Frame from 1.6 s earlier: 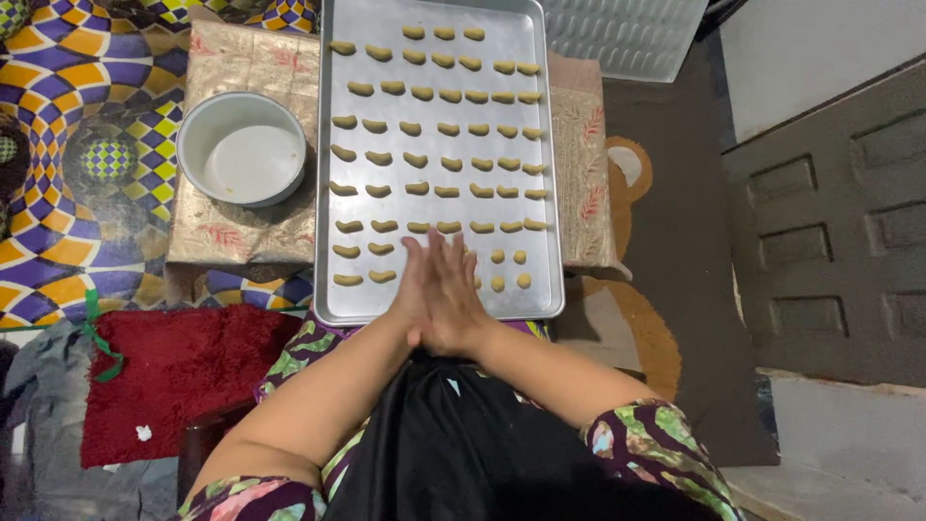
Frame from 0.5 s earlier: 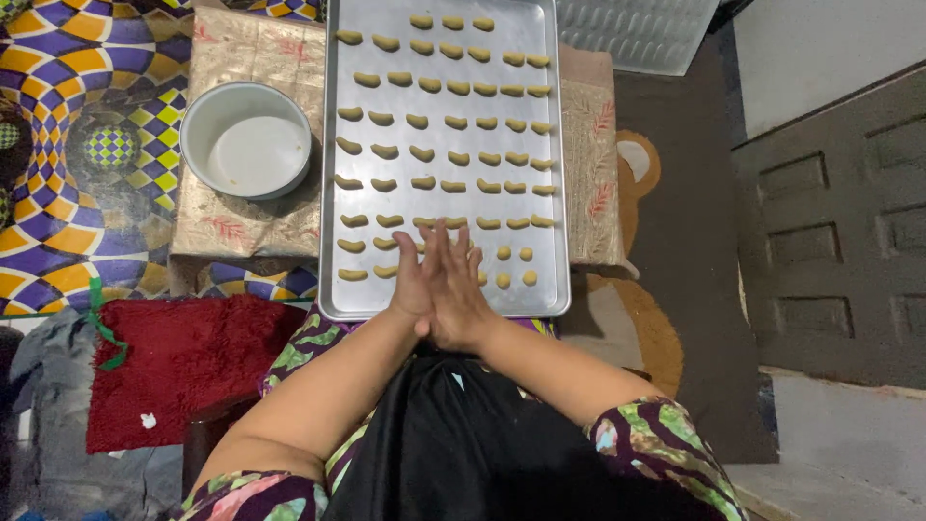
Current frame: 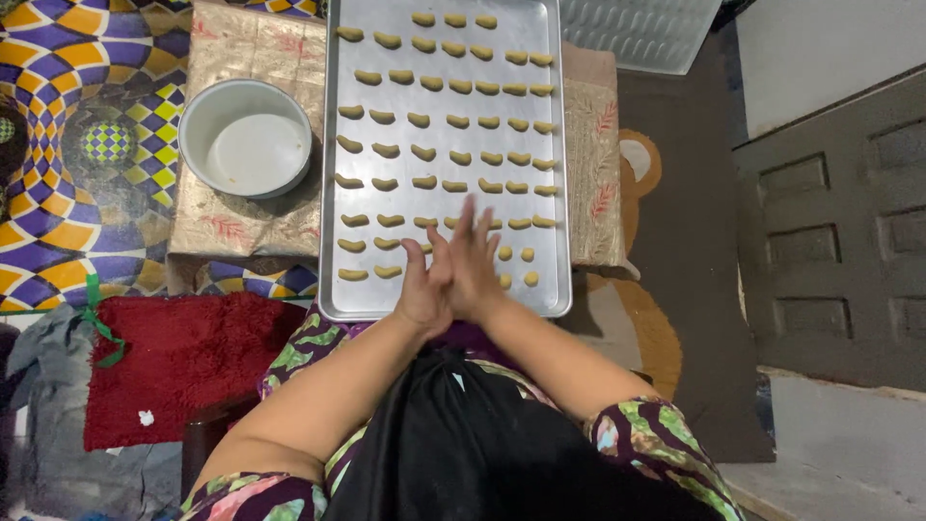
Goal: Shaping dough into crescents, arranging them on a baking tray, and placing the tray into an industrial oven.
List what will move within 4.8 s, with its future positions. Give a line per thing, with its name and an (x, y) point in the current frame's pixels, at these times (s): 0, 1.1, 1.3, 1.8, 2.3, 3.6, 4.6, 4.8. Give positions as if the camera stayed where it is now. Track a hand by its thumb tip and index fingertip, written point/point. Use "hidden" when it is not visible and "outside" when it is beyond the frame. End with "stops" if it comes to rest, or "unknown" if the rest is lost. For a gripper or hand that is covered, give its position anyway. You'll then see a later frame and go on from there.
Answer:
yellow dough piece: hidden (444, 272) (439, 281) (451, 276) (459, 273) (467, 268) stops
left hand: (394, 236)/(446, 210) (384, 231)/(455, 217) (399, 228)/(428, 215) (448, 244)/(453, 237) (409, 236)/(406, 233) (423, 241)/(420, 238) stops
right hand: (438, 259)/(478, 197) (436, 292)/(445, 263) (441, 289)/(442, 274) (438, 307)/(439, 305) (461, 280)/(463, 272) (502, 257)/(504, 247) (547, 279)/(546, 280) (552, 277)/(545, 269)

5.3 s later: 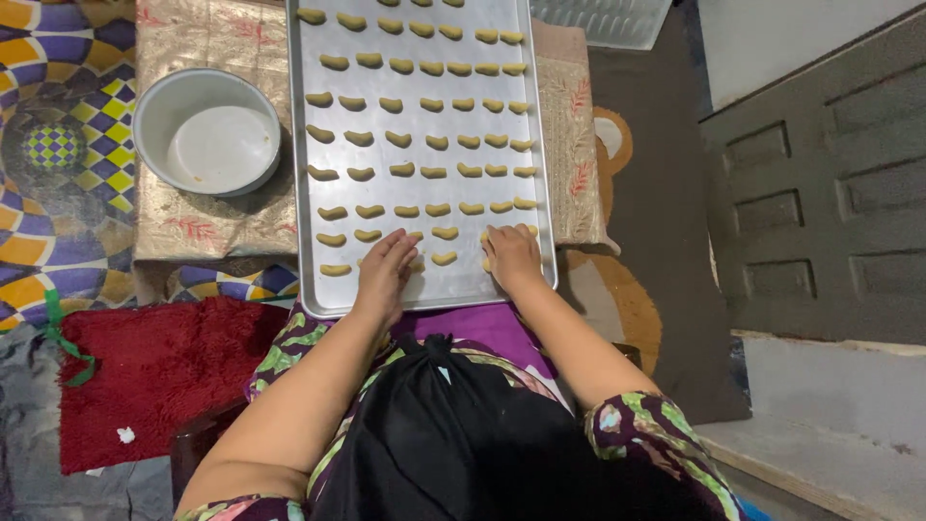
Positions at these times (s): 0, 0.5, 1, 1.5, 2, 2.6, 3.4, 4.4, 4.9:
yellow dough piece: (486, 237) (394, 294) hidden hidden hidden hidden hidden hidden (487, 231)
left hand: (409, 238)/(402, 230) (393, 230)/(443, 239) (380, 218)/(429, 204) (354, 227)/(414, 210) (361, 236)/(413, 216) (354, 224)/(425, 202) (355, 228)/(439, 205) (424, 235)/(432, 219) (390, 228)/(397, 222)
right hand: (482, 243)/(486, 229) (421, 258)/(419, 241) (394, 294)/(410, 210) (388, 299)/(394, 221) (412, 254)/(443, 185) (389, 274)/(408, 218) (400, 251)/(448, 187) (419, 283)/(421, 283) (485, 237)/(490, 226)

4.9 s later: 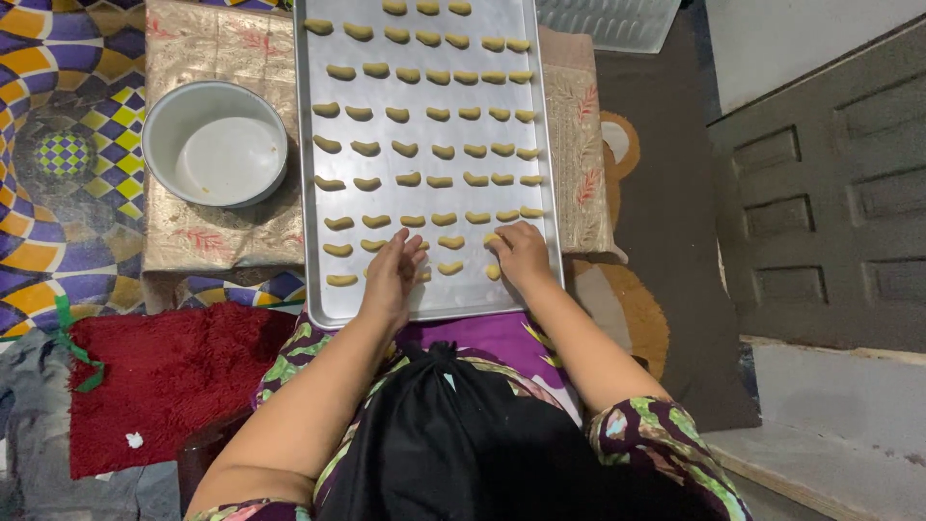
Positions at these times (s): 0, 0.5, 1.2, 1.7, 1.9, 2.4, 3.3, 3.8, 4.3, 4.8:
left hand: (395, 235)/(401, 228) (405, 238)/(411, 233) (403, 238)/(405, 233) (412, 243)/(404, 236) (413, 243)/(404, 235) (406, 239)/(418, 238) (385, 241)/(432, 225) (362, 245)/(414, 227) (353, 231)/(426, 211) (359, 244)/(424, 223)
right hand: (490, 242)/(494, 231) (488, 244)/(488, 233) (485, 255)/(487, 243) (481, 251)/(486, 242) (484, 248)/(488, 240) (473, 280)/(481, 266) (395, 318)/(386, 234) (404, 250)/(434, 190) (394, 276)/(411, 211) (386, 276)/(427, 202)

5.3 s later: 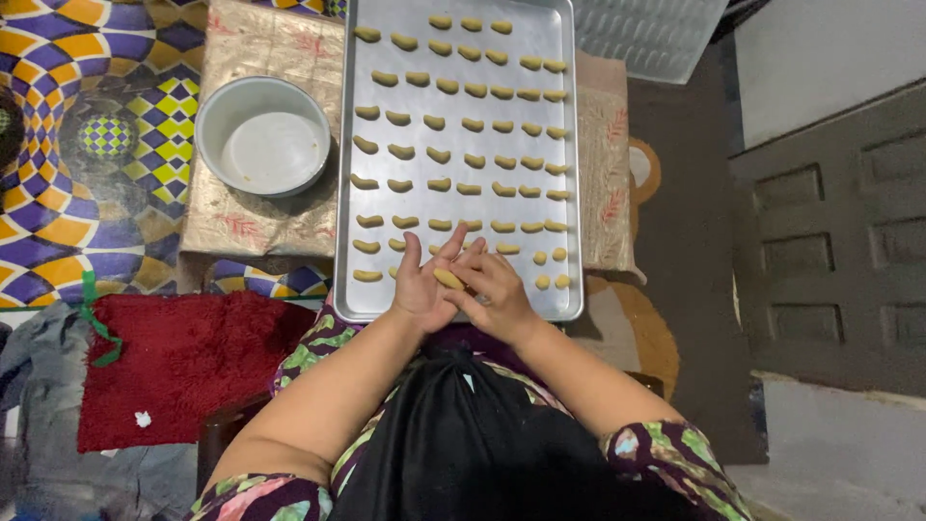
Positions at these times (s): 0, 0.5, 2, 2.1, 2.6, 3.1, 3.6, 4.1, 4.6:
yellow dough piece: (449, 278) hidden (516, 304) stops
yellow dough piece: (540, 258) (540, 258) (540, 258) (540, 262) (459, 282) hidden hidden hidden hidden
left hand: (396, 234)/(462, 224) (457, 250)/(460, 243) (429, 243)/(425, 240) (432, 243)/(429, 241) (449, 234)/(482, 251) (407, 230)/(474, 236) (422, 219)/(474, 220) (397, 240)/(456, 222) (414, 238)/(475, 229)
right hand: (441, 292)/(447, 269) (457, 305)/(452, 302) (551, 274)/(549, 265) (541, 268)/(542, 254) (448, 291)/(451, 272) (442, 251)/(478, 201) (425, 303)/(435, 226) (434, 267)/(448, 218) (436, 300)/(476, 214)

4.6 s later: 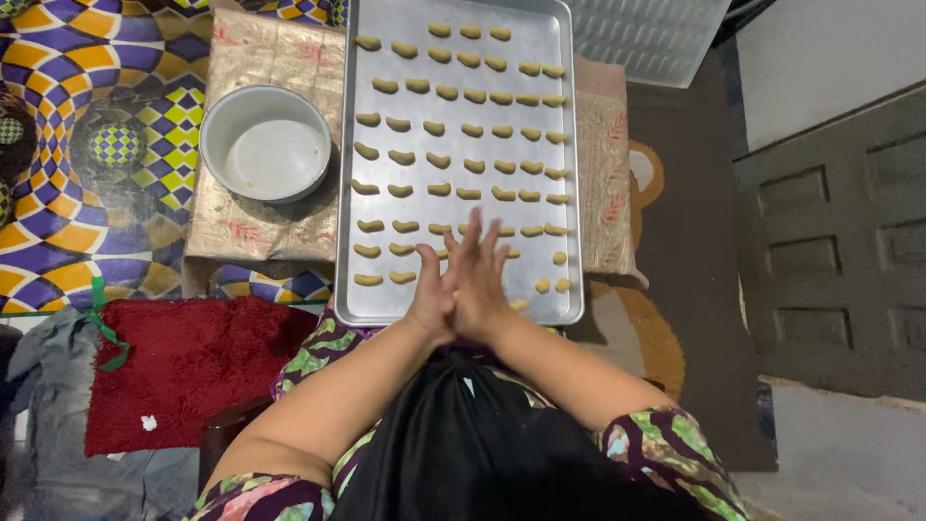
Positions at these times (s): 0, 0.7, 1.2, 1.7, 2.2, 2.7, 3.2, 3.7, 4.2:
yellow dough piece: hidden (459, 289) (462, 286) (462, 294) (463, 292) (468, 290) (550, 246) (539, 252) hidden
yellow dough piece: (558, 258) (558, 258) (558, 258) (558, 258) (558, 258) (558, 258) (551, 255) (544, 253) (536, 251)
left hand: (411, 245)/(472, 234) (403, 241)/(479, 235) (424, 241)/(461, 231) (437, 246)/(449, 240) (451, 247)/(469, 253) (449, 254)/(473, 254) (415, 239)/(437, 245) (422, 249)/(446, 253) (431, 243)/(456, 249)
right hand: (434, 305)/(472, 219) (457, 260)/(483, 199) (457, 295)/(458, 279) (462, 299)/(464, 285) (462, 300)/(463, 287) (458, 294)/(458, 287) (546, 256)/(547, 247) (537, 260)/(542, 246) (528, 254)/(539, 243)

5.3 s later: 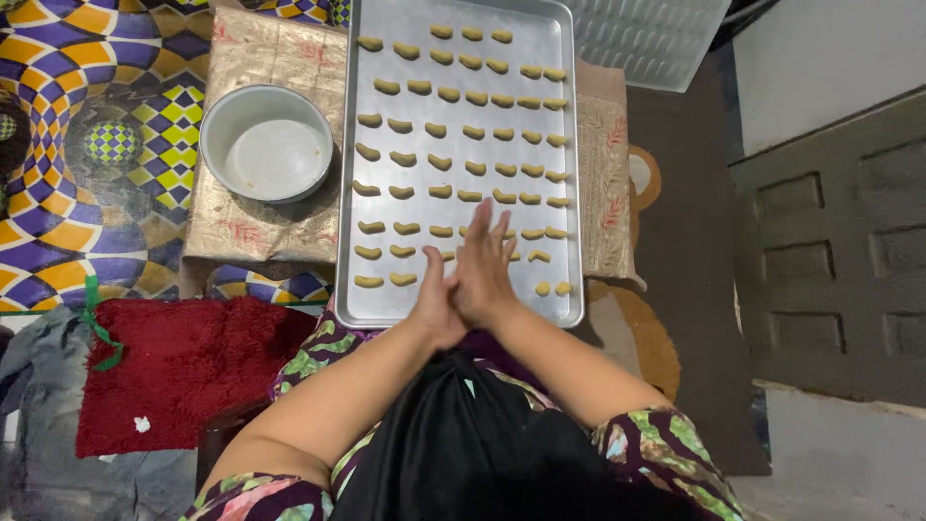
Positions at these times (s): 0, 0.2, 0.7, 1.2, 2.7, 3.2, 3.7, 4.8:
yellow dough piece: hidden hidden hidden hidden (468, 290) (524, 268) (563, 252) (555, 250)
left hand: (419, 247)/(485, 258) (396, 231)/(468, 225) (413, 247)/(459, 234) (395, 260)/(463, 227) (434, 231)/(453, 219) (469, 253)/(476, 242) (425, 235)/(429, 233) (452, 252)/(448, 248)
right hand: (445, 268)/(484, 205) (428, 310)/(450, 237) (447, 250)/(497, 203) (428, 348)/(447, 251) (463, 299)/(462, 284) (470, 292)/(464, 288) (560, 261)/(562, 251) (545, 265)/(544, 250)

